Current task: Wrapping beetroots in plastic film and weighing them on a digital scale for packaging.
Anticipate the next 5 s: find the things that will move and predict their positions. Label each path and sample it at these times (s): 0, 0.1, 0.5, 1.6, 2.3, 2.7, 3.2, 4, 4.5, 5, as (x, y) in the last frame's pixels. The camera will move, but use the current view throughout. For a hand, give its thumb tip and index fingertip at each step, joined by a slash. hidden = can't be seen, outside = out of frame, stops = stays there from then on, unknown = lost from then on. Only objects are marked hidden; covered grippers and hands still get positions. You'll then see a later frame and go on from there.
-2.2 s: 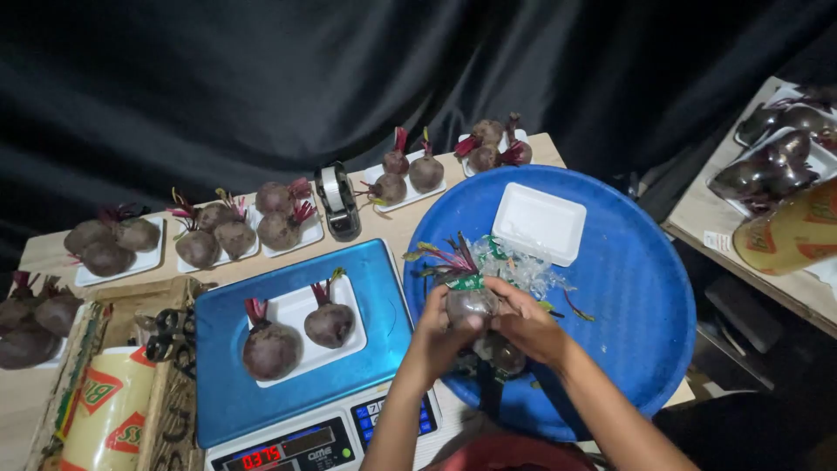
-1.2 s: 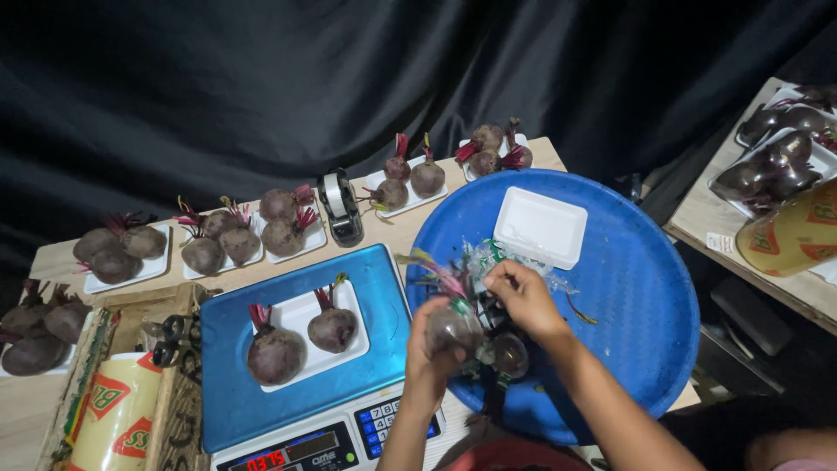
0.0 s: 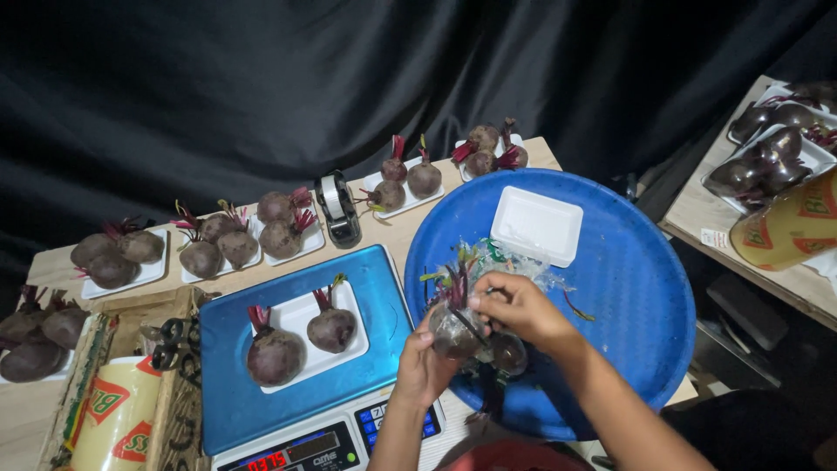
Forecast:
beetroot with long leafy stems: (454, 331) (450, 323) (433, 309) (469, 325) (454, 325) (442, 314) (425, 312) (430, 320) (424, 311) (407, 324)
clear plastic wrapper: (458, 326) (455, 321) (444, 305) (481, 314) (466, 305) (449, 305) (457, 288) (457, 309) (470, 301) (486, 279)
left hand: (435, 335)/(462, 302) (431, 336)/(446, 298) (430, 307)/(428, 291) (467, 321)/(471, 296) (428, 330)/(456, 300) (407, 308)/(439, 294) (365, 309)/(442, 288) (402, 317)/(424, 296) (409, 326)/(408, 298) (379, 326)/(401, 300)
right hand: (468, 303)/(473, 307) (476, 294)/(482, 302) (487, 303)/(487, 314) (488, 301)/(488, 299) (490, 252)/(488, 267) (470, 288)/(479, 290) (496, 282)/(496, 277) (473, 284)/(476, 291) (497, 274)/(497, 277) (522, 259)/(521, 262)

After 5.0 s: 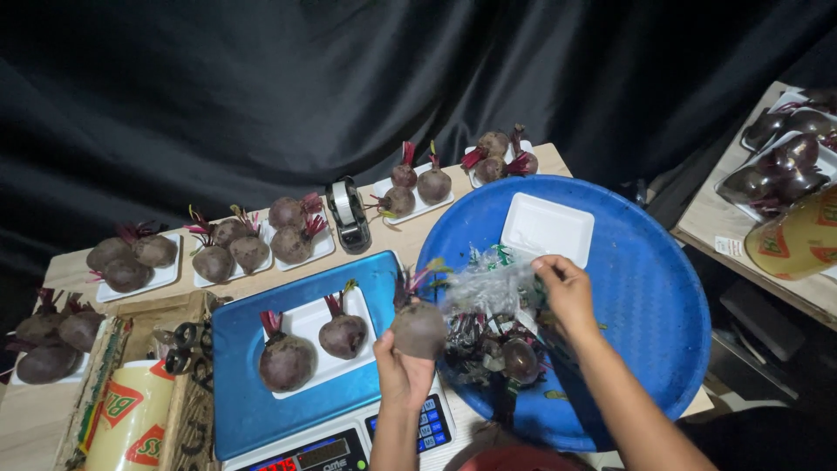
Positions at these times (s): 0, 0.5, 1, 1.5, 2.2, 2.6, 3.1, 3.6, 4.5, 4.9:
beetroot with long leafy stems: (418, 328) (420, 347) (443, 354) (461, 356) (447, 338) (445, 336) (448, 341) (448, 340) (446, 338) (434, 336)
left hand: (391, 330)/(412, 304) (396, 323)/(423, 316) (424, 323)/(449, 317) (444, 321)/(478, 311) (429, 309)/(459, 305) (425, 309)/(458, 311) (430, 310)/(463, 312) (432, 311)/(466, 313) (428, 311)/(462, 307) (416, 313)/(452, 309)
right hand: (534, 264)/(533, 267) (547, 277)/(535, 268) (507, 291)/(506, 281) (514, 280)/(497, 280) (523, 306)/(517, 287) (519, 314)/(514, 298) (514, 302)/(507, 298) (524, 300)/(513, 290) (498, 321)/(499, 324) (495, 313)/(527, 325)

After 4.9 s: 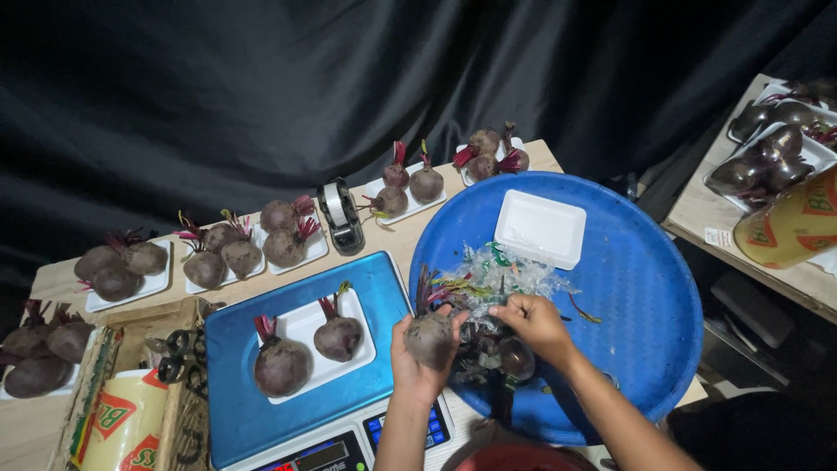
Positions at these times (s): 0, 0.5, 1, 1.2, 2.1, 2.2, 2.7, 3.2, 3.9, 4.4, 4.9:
beetroot with long leafy stems: (430, 338) (438, 340) (447, 324) (448, 325) (460, 330) (460, 331) (468, 344) (445, 324) (445, 338) (452, 329) (455, 334)
small knife with blue handle: hidden (534, 328) (576, 316) (562, 319) (550, 330) (542, 329) (540, 363) (540, 371) (527, 330) (541, 351) (506, 341)
left hand: (411, 315)/(448, 309) (408, 312)/(442, 312) (478, 341)/(413, 292) (478, 339)/(430, 297) (474, 342)/(459, 307) (473, 343)/(459, 308) (454, 330)/(472, 322) (461, 331)/(439, 293) (425, 337)/(437, 284) (472, 354)/(445, 301) (462, 342)/(445, 292)
right hand: (490, 312)/(522, 323) (536, 336)/(545, 327) (574, 310)/(568, 282) (554, 317)/(540, 284) (540, 341)/(536, 325) (545, 343)/(519, 309) (543, 379)/(531, 334) (552, 388)/(521, 339) (518, 339)/(506, 304) (543, 367)/(515, 348) (507, 350)/(483, 302)

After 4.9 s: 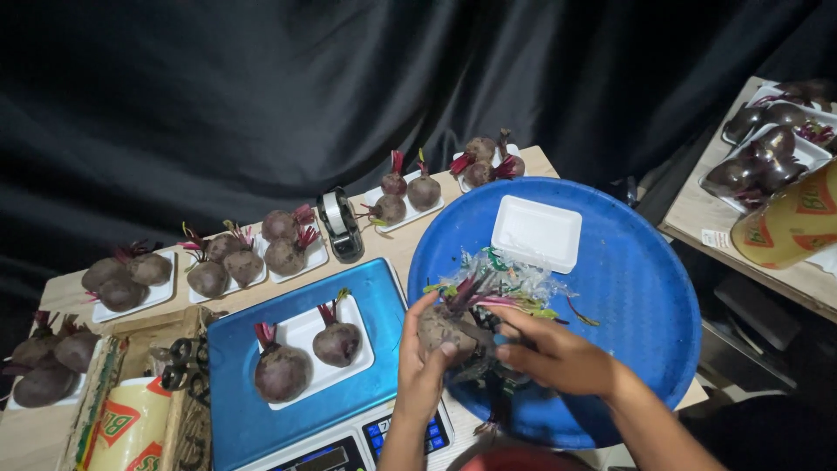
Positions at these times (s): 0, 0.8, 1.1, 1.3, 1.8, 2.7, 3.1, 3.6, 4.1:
beetroot with long leafy stems: (447, 334) (453, 341) (455, 339) (456, 337) (456, 345) (452, 346) (453, 353) (455, 357) (462, 364)
small knife with blue handle: (497, 340) (492, 338) (489, 331) (487, 328) (505, 330) (500, 341) (498, 345) (498, 344) (514, 347)
left hand: (453, 342)/(438, 294) (455, 344)/(449, 302) (463, 344)/(452, 303) (468, 344)/(453, 304) (448, 337)/(447, 306) (419, 318)/(467, 322) (428, 322)/(479, 340) (433, 323)/(484, 351) (446, 326)/(490, 350)
right hand: (497, 348)/(475, 303) (492, 349)/(466, 317) (485, 341)/(469, 325) (482, 336)/(463, 315) (505, 342)/(477, 313) (502, 352)/(473, 298) (502, 359)/(471, 314) (496, 359)/(469, 324) (514, 357)/(481, 324)

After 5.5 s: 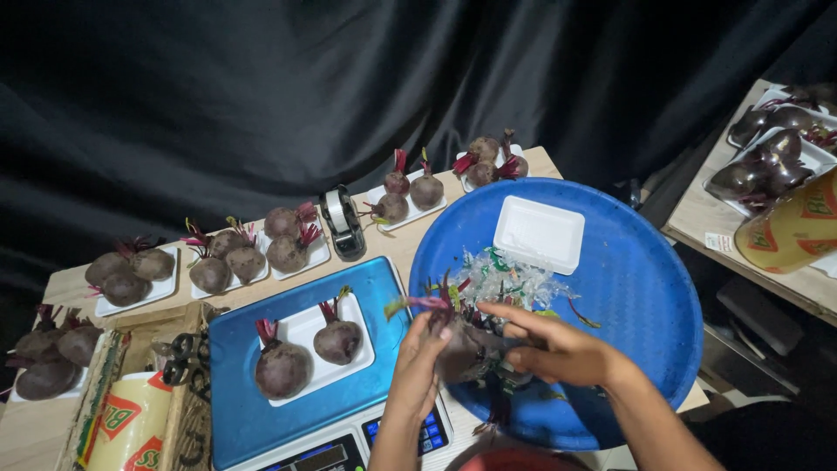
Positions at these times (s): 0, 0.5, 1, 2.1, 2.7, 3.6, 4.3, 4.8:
beetroot with long leafy stems: (458, 349) (461, 352) (461, 353) (461, 353) (460, 353) (464, 355) (467, 365) (465, 368)
small knife with blue handle: (504, 344) (502, 356) (482, 348) (471, 335) (469, 332) (478, 335) (488, 334) (490, 342)
left hand: (446, 330)/(439, 312) (451, 323)/(456, 311) (460, 333)/(463, 302) (438, 351)/(449, 305) (453, 340)/(458, 315) (455, 353)/(459, 309) (461, 323)/(464, 313) (461, 330)/(469, 321)
right hand: (509, 352)/(478, 304) (497, 369)/(464, 313) (488, 360)/(465, 305) (459, 337)/(443, 316) (461, 340)/(448, 319) (476, 340)/(449, 309) (480, 318)/(470, 287) (485, 351)/(455, 316)

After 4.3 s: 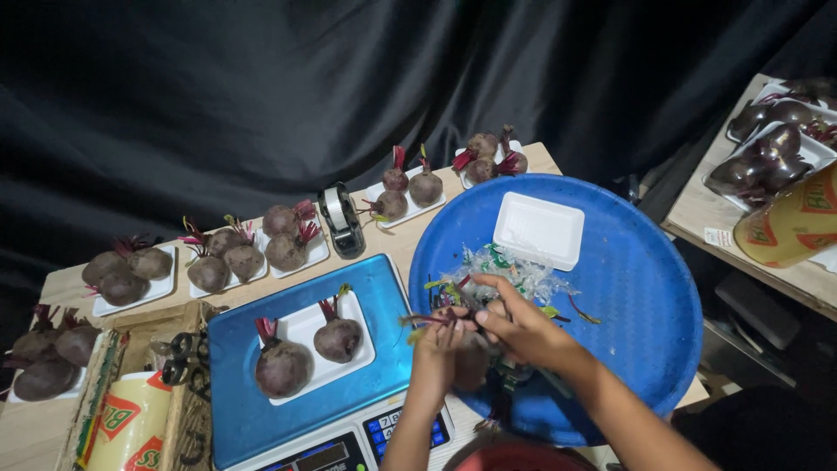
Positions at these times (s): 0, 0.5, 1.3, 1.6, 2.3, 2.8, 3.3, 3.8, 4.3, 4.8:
small knife with blue handle: (488, 332) (490, 340) (490, 338) (489, 333) (526, 347) (485, 339) (480, 337) (476, 335) (531, 356) hidden
left hand: (461, 321)/(464, 311) (460, 328)/(469, 319) (460, 331)/(468, 324) (464, 333)/(472, 334) (473, 334)/(486, 335) (469, 333)/(479, 334) (466, 337)/(474, 341) (469, 342)/(478, 344) (471, 342)/(472, 347) (458, 361)/(459, 350)
right hand: (480, 316)/(470, 285) (484, 349)/(454, 314) (484, 346)/(456, 319) (480, 341)/(458, 317) (498, 308)/(489, 286) (486, 341)/(463, 305) (483, 340)/(464, 330) (476, 338)/(467, 335) (502, 300)/(501, 290) (519, 308)/(530, 278)

